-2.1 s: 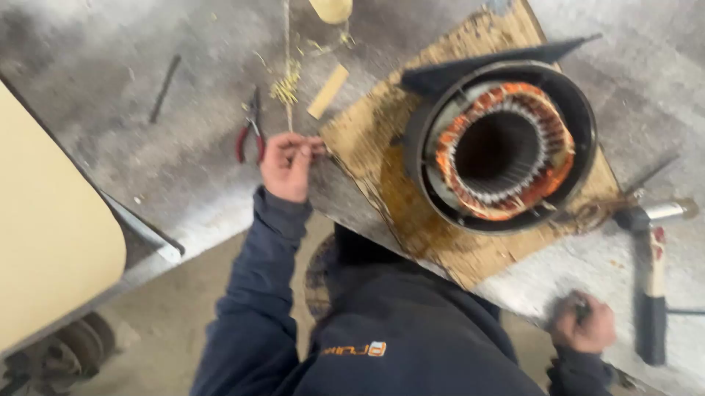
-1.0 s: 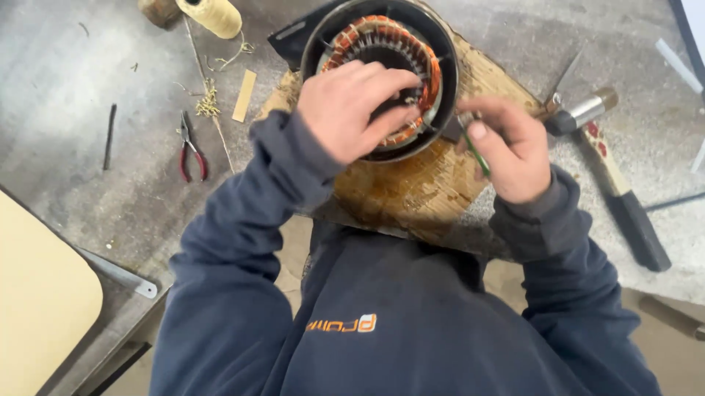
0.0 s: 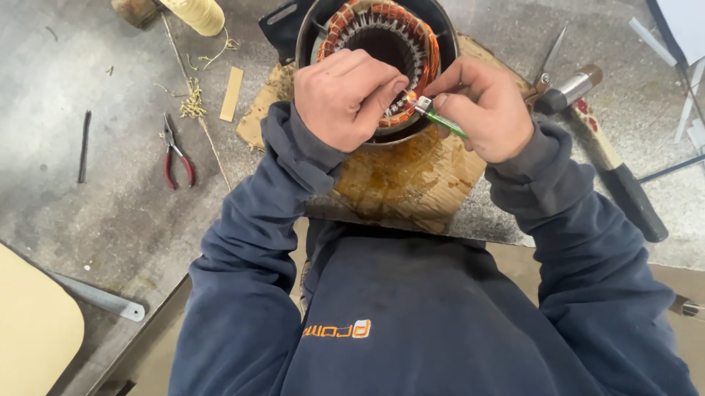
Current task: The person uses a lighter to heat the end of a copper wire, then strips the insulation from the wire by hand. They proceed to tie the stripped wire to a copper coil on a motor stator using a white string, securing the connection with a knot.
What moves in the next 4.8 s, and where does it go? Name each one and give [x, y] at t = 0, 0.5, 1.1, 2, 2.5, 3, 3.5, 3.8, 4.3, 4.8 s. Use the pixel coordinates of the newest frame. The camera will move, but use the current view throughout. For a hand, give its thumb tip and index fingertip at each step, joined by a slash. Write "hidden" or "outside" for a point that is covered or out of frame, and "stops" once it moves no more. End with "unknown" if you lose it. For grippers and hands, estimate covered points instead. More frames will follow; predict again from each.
green lighter: [441, 118] [444, 120] [444, 124] [561, 365] [473, 205] [470, 180] [483, 204] [449, 184] [455, 205] [455, 205]
spool of cream string: [196, 13] [196, 13] [196, 13] [196, 13] hidden hidden hidden hidden hidden [162, 62]
left hand: [404, 79]/[393, 79] [403, 82]/[392, 83] [406, 85]/[392, 86] [109, 152]/[123, 158] [110, 158]/[122, 167] [112, 158]/[123, 164] [89, 185]/[82, 175] [157, 151]/[158, 147] unknown
right hand: [441, 100]/[431, 94] [444, 101]/[435, 95] [444, 104]/[435, 98] [590, 373]/[515, 357] [451, 224]/[450, 152] [442, 204]/[438, 125] [457, 207]/[461, 176] [443, 193]/[439, 178] [457, 269]/[418, 269] [507, 287]/[461, 281]

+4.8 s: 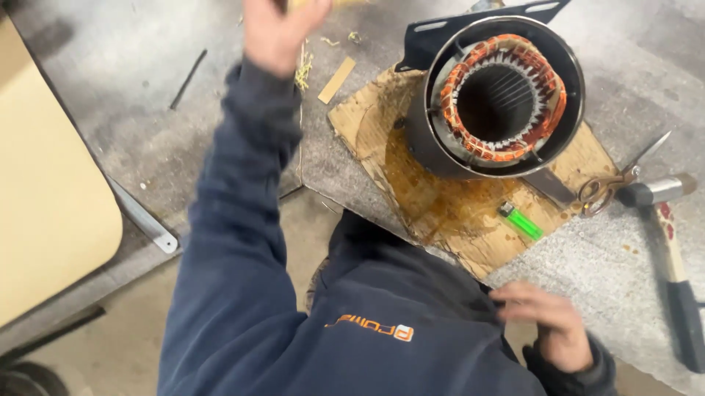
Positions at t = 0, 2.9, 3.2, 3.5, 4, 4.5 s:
green lighter: [521, 221] [521, 221] [521, 221] [521, 221] [498, 283] [529, 319]
spool of cream string: [314, 3] [567, 230] [553, 233] [560, 235] [544, 210] hidden
left hand: [331, 20]/outside [583, 248]/[618, 230] [567, 246]/[606, 231] [568, 244]/[605, 235] [567, 263]/[587, 265] [598, 280]/[594, 273]

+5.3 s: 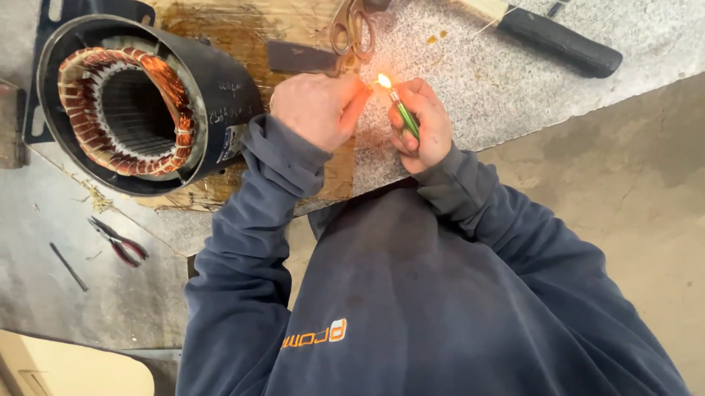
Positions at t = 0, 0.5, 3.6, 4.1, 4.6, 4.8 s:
green lighter: [404, 114] [401, 114] [481, 82] stops
length of white string: [424, 61] [427, 65] hidden hidden [217, 200] [247, 242]
left hand: [368, 91]/[352, 99] [370, 98]/[351, 107] [372, 209]/[382, 196] [354, 226]/[354, 214] [273, 253]/[248, 254] [285, 253]/[260, 229]
right hand: [408, 92]/[401, 92] [405, 91]/[398, 89] [697, 42]/outside unknown

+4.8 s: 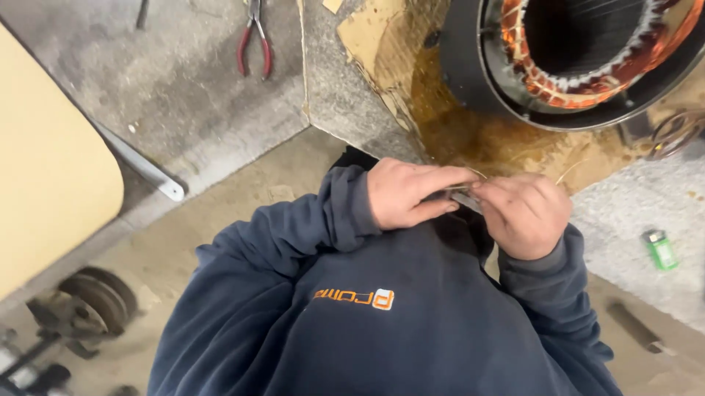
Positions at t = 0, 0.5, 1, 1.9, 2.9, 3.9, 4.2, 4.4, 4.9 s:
length of white string: [476, 176] [327, 107] [326, 87] [342, 72] [315, 58] stops
short copper wire: hidden hidden hidden hidden [359, 111] [368, 126] [369, 126] [370, 127] [370, 140]
left hand: [456, 206]/[473, 175] [289, 110]/[296, 103] [265, 72]/[260, 60] [322, 90]/[323, 80] [351, 93]/[352, 88] [362, 130]/[359, 127] [360, 128]/[361, 125] [358, 137]/[360, 130] [365, 147]/[366, 144]
right hand: [475, 186]/[475, 185] [410, 131]/[412, 117] [367, 81]/[381, 63] [385, 81]/[392, 75] [369, 129]/[372, 109] [377, 127]/[382, 123] [378, 125]/[383, 118] [379, 126]/[383, 120] [377, 141]/[380, 136]

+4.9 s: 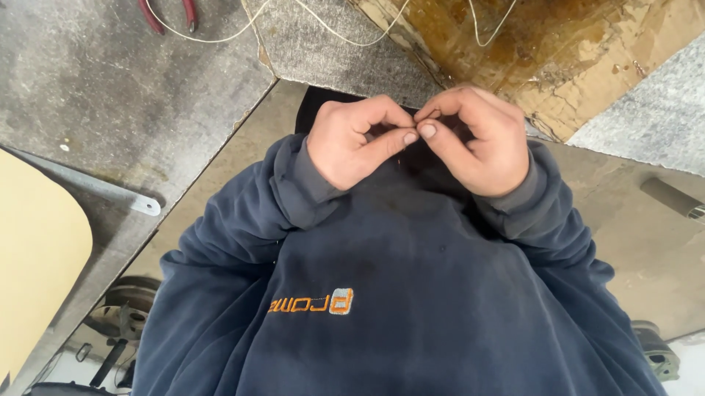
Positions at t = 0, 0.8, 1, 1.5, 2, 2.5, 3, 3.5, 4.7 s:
length of white string: [334, 33] [334, 33] [334, 33] [334, 33] [305, 45] [344, 89] [411, 66] [394, 75] [485, 73]
short copper wire: [416, 124] [413, 118] [416, 116] [419, 119] [226, 76] [272, 89] [313, 101] hidden [420, 177]
left hand: [412, 138]/[410, 131] [404, 127]/[402, 123] [401, 121]/[401, 113] [405, 133]/[410, 115] [230, 87]/[234, 75] [251, 110]/[256, 101] [307, 119]/[322, 116] [339, 112]/[345, 109] [402, 182]/[407, 171]
right hand: [425, 124]/[429, 116] [423, 119]/[430, 111] [428, 120]/[433, 113] [428, 118]/[431, 114] [358, 115]/[357, 99] [384, 78]/[382, 69] [448, 96]/[455, 100] [433, 131]/[441, 120] [434, 158]/[425, 144]

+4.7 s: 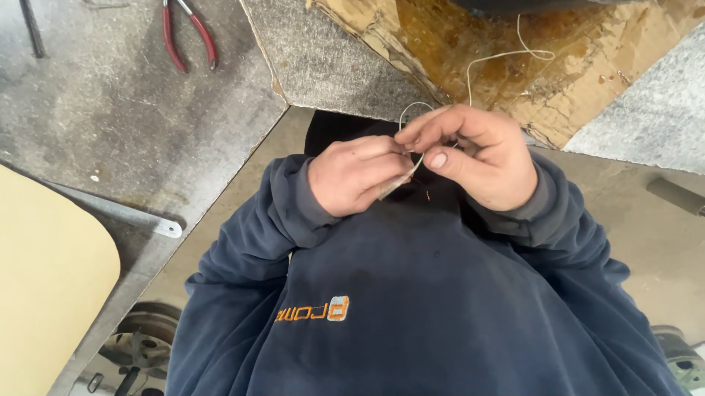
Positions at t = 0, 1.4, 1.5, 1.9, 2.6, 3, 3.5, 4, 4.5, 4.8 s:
length of white string: [470, 75] [495, 67] [494, 68] [496, 76] [453, 53] [451, 48] [458, 40] [458, 51] [456, 56] [460, 57]
short copper wire: [421, 176] [418, 155] [418, 154] [403, 143] [398, 136] [401, 139] [394, 130] [395, 136] stops
left hand: [405, 182]/[408, 171] [401, 164]/[407, 165] [401, 161]/[409, 163] [400, 152]/[405, 148] [395, 140]/[396, 126] [397, 142]/[400, 131] [394, 137]/[394, 129] [393, 139]/[392, 132] [396, 143]/[396, 135] [396, 146]/[396, 135]
right hand: [431, 155]/[422, 144] [428, 116]/[427, 116] [425, 118]/[426, 116] [417, 126]/[415, 118] [402, 151]/[414, 129] [412, 144]/[405, 133] [417, 133]/[416, 127] [403, 144]/[410, 131] [403, 153]/[410, 138] [405, 147]/[414, 136]

